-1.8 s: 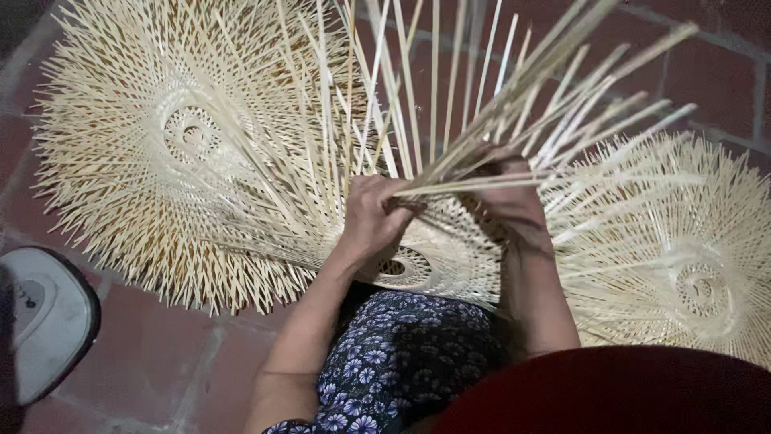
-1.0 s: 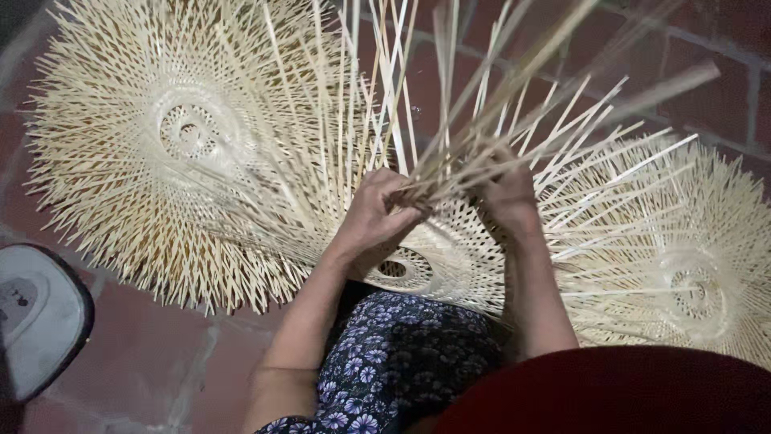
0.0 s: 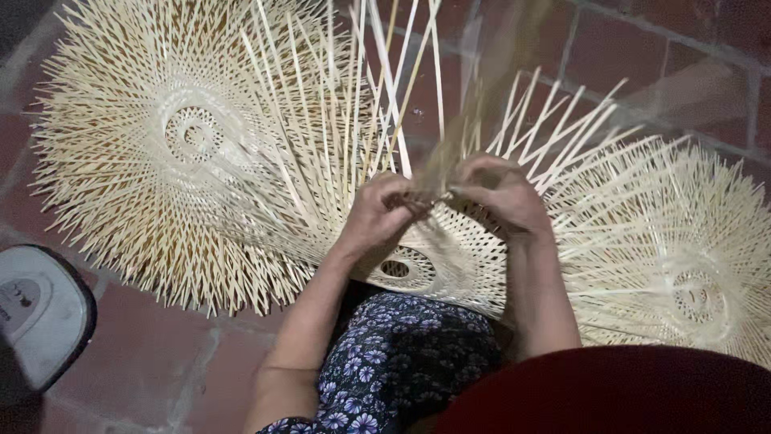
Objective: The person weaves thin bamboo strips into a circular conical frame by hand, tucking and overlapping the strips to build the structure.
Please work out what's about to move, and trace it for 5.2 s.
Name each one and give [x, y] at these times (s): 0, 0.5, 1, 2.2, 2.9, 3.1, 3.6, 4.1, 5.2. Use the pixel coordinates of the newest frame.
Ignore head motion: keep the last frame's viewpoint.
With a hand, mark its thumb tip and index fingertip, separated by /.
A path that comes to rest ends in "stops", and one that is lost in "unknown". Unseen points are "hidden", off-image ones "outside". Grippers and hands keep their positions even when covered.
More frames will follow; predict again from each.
left hand: [420, 202]/[420, 201] [430, 205]/[434, 204] [433, 199]/[429, 199] [428, 191]/[433, 189] [436, 196]/[429, 190] [403, 168]/[397, 146] [419, 204]/[399, 184] [442, 222]/[427, 200] [425, 203]/[417, 187]
right hand: [456, 193]/[457, 184] [441, 158]/[444, 147] [420, 183]/[434, 182] [428, 180]/[430, 179] [444, 170]/[448, 148] [448, 166]/[449, 158] [457, 171]/[447, 165] [448, 178]/[453, 185] [457, 183]/[450, 174]

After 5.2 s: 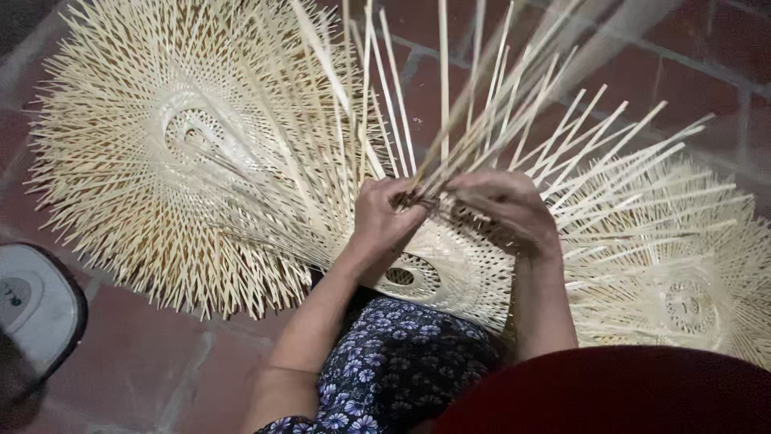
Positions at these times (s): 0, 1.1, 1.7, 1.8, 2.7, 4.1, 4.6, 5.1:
left hand: [427, 209]/[420, 194] [435, 211]/[433, 208] [421, 215]/[433, 190] [423, 210]/[425, 206] [434, 215]/[428, 211] [439, 211]/[434, 206] [432, 210]/[429, 199] [439, 207]/[434, 191]
right hand: [461, 190]/[455, 182] [429, 197]/[437, 183] [456, 173]/[458, 163] [452, 176]/[448, 174] [425, 190]/[433, 183] [424, 197]/[434, 192] [441, 176]/[449, 149] [446, 164]/[443, 174]

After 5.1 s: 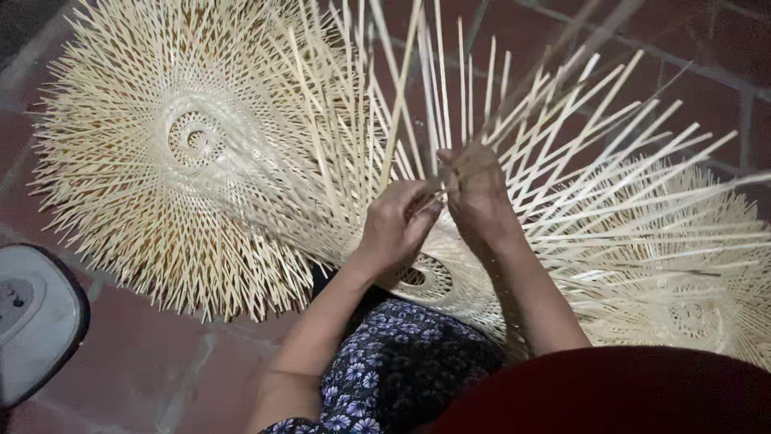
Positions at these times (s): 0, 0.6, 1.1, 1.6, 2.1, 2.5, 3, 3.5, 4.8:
left hand: [436, 205]/[431, 190] [420, 199]/[384, 146] [438, 206]/[411, 177] [409, 194]/[399, 183] [424, 206]/[429, 207] [428, 204]/[423, 180] [426, 210]/[422, 194] [435, 213]/[431, 206] [426, 202]/[424, 194]
right hand: [442, 163]/[439, 173] [487, 180]/[481, 182] [460, 159]/[455, 162] [447, 179]/[444, 173] [426, 193]/[432, 183] [467, 181]/[463, 177] [471, 186]/[471, 176] [447, 162]/[449, 164] [459, 171]/[452, 158]

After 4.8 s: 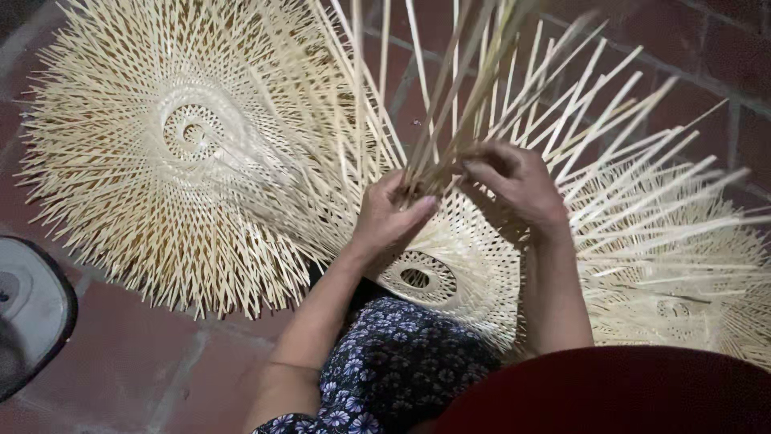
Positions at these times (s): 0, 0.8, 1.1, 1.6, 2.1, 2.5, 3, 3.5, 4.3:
left hand: [432, 203]/[429, 194] [450, 218]/[444, 211] [429, 196]/[426, 191] [426, 201]/[426, 196] [443, 212]/[436, 202] [426, 190]/[419, 185] [414, 186]/[405, 174] [448, 202]/[431, 181] [441, 210]/[436, 201]
right hand: [466, 172]/[459, 159] [427, 175]/[436, 178] [469, 198]/[465, 193] [437, 160]/[439, 160] [420, 184]/[426, 177] [448, 159]/[431, 149] [454, 158]/[452, 149] [448, 152]/[452, 150] [431, 190]/[435, 187]

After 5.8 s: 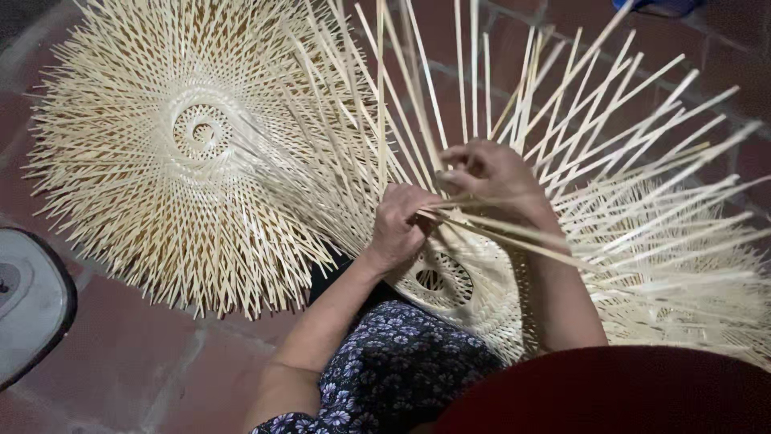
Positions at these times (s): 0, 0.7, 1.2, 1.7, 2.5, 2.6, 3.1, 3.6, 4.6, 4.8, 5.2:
partly woven bamboo frame with long loose strips: [459, 251] [461, 253] [460, 248] [462, 249] [462, 248] [464, 250] [466, 195] [517, 168] [439, 246] stops
left hand: [446, 207]/[444, 204] [454, 211]/[450, 205] [441, 209]/[438, 195] [443, 207]/[436, 201] [437, 204]/[435, 200] [437, 211]/[435, 208] [385, 118]/[374, 113] [472, 101]/[490, 88] [428, 201]/[422, 186] [420, 196]/[420, 183] [415, 196]/[423, 191]
right hand: [427, 188]/[430, 183] [435, 189]/[442, 184] [470, 165]/[467, 146] [439, 174]/[442, 171] [456, 164]/[451, 157] [450, 169]/[450, 157] [481, 98]/[486, 84] [542, 73]/[541, 59] [461, 152]/[458, 148] [462, 165]/[466, 160] [463, 178]/[459, 174]

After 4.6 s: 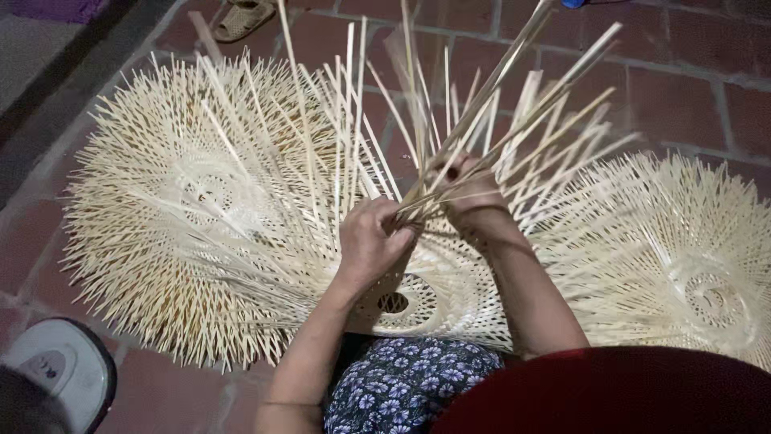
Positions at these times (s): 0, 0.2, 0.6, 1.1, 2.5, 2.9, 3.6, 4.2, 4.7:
left hand: [410, 228]/[402, 215] [403, 224]/[401, 212] [397, 226]/[403, 220] [415, 231]/[416, 226] [409, 227]/[404, 219] [408, 224]/[413, 223] [399, 226]/[405, 207] [417, 229]/[416, 226] [392, 209]/[394, 205]
right hand: [430, 177]/[428, 174] [430, 190]/[433, 185] [433, 202]/[430, 199] [415, 186]/[411, 176] [426, 185]/[432, 178] [411, 200]/[409, 188] [422, 182]/[424, 158] [404, 204]/[403, 190] [462, 203]/[438, 201]

